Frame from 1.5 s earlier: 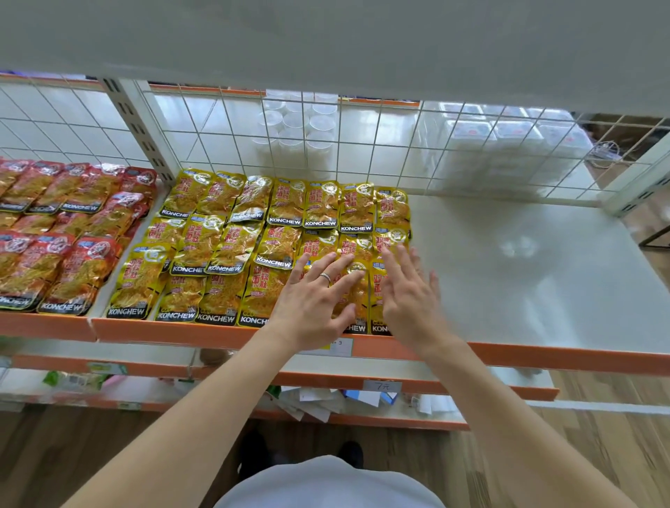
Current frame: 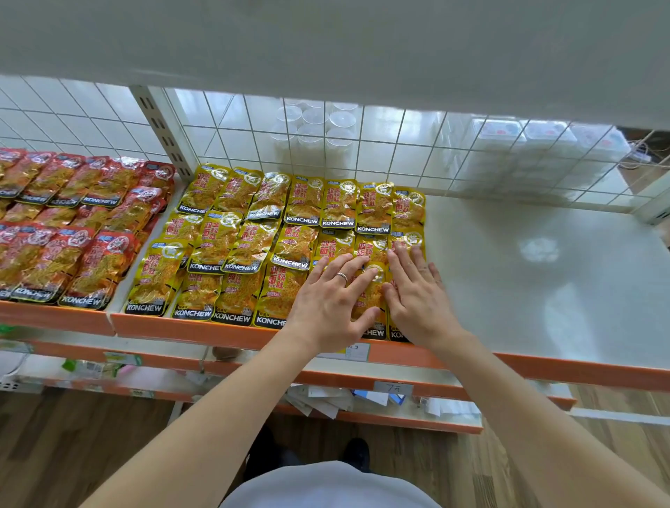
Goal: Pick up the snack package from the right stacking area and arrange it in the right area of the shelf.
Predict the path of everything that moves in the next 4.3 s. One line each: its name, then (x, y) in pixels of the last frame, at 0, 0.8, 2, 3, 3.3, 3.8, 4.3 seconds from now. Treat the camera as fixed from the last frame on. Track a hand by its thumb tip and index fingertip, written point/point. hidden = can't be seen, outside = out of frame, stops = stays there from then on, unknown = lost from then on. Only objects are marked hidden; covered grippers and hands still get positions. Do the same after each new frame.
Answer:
left hand: (377, 307)/(374, 266) (384, 294)/(377, 254) (346, 293)/(348, 254) (164, 284)/(160, 258) (168, 290)/(161, 263) (177, 288)/(169, 261) (261, 327)/(270, 309)
right hand: (386, 281)/(392, 246) (392, 275)/(398, 242) (375, 273)/(391, 236) (280, 300)/(294, 255) (261, 297)/(277, 254) (256, 299)/(275, 257) (281, 301)/(295, 259)

